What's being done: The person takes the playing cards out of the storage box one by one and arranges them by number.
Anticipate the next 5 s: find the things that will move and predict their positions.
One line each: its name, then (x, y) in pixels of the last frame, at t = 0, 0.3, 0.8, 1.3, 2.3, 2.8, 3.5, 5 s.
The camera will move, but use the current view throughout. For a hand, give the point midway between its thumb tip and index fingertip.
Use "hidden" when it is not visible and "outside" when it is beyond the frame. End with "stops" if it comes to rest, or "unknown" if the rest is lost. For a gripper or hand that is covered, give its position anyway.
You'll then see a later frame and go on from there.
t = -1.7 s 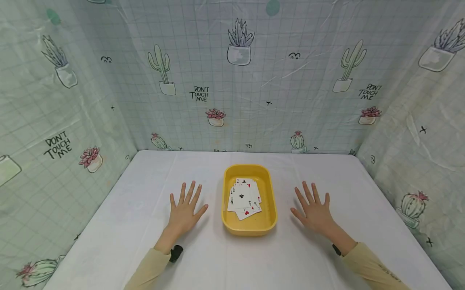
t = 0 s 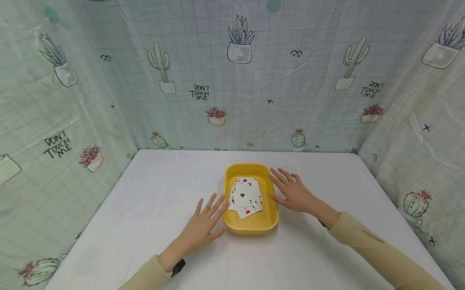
ace of clubs playing card: (243, 195) (243, 195) (243, 195) (243, 195) (243, 195) (243, 195) (250, 193) (279, 182)
left hand: (226, 215) (229, 221) (231, 226) stops
right hand: (268, 187) (264, 187) (256, 190) (247, 195) (241, 199) (242, 198) (249, 195) (279, 184)

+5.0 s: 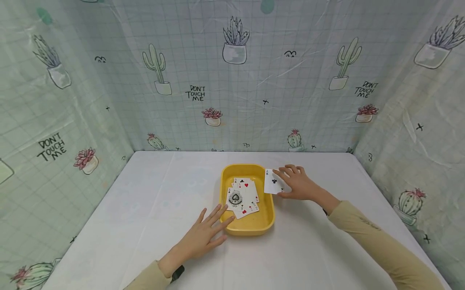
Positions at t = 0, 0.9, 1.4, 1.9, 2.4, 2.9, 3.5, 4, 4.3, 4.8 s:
ace of clubs playing card: (275, 181) (284, 180) stops
right hand: (274, 184) (284, 181) (278, 180) (277, 179) (280, 180) (279, 180) (282, 180) (282, 178) (277, 178) (264, 182)

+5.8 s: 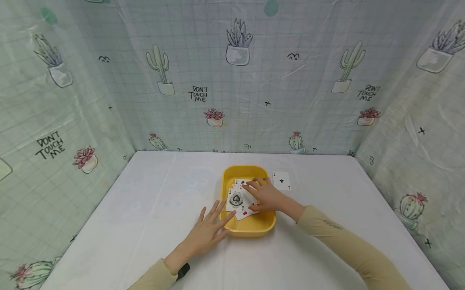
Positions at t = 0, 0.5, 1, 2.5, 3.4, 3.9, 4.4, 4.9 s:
right hand: (244, 198) (240, 202) (237, 203) (237, 203) (236, 206) stops

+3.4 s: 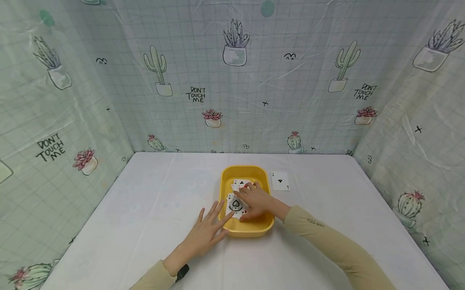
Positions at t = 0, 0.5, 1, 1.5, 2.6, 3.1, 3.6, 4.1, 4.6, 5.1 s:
ace of spades playing card: (236, 205) (236, 205) (235, 205) (236, 205) (239, 205) (243, 201) (246, 194) (255, 187) (271, 182) (288, 179)
right hand: (234, 207) (234, 207) (234, 207) (233, 207) (237, 206) (242, 202) (246, 196) (257, 189) (274, 183) (290, 179)

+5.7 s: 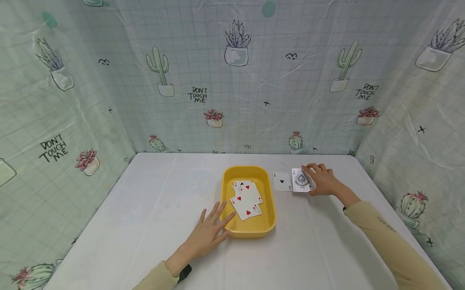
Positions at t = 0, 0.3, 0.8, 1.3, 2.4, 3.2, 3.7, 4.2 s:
right hand: (305, 180) (306, 180) (303, 181) (303, 181) (302, 182) (292, 179) (281, 181) (266, 185)

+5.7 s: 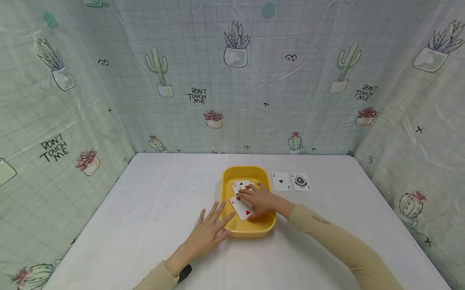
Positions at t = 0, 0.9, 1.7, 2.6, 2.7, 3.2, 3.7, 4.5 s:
two of hearts playing card: (243, 205) (244, 206) (244, 205) (249, 196) (250, 194) (257, 190) (268, 187) (289, 190)
right hand: (239, 208) (239, 208) (239, 208) (245, 198) (246, 196) (254, 192) (265, 188) (286, 191)

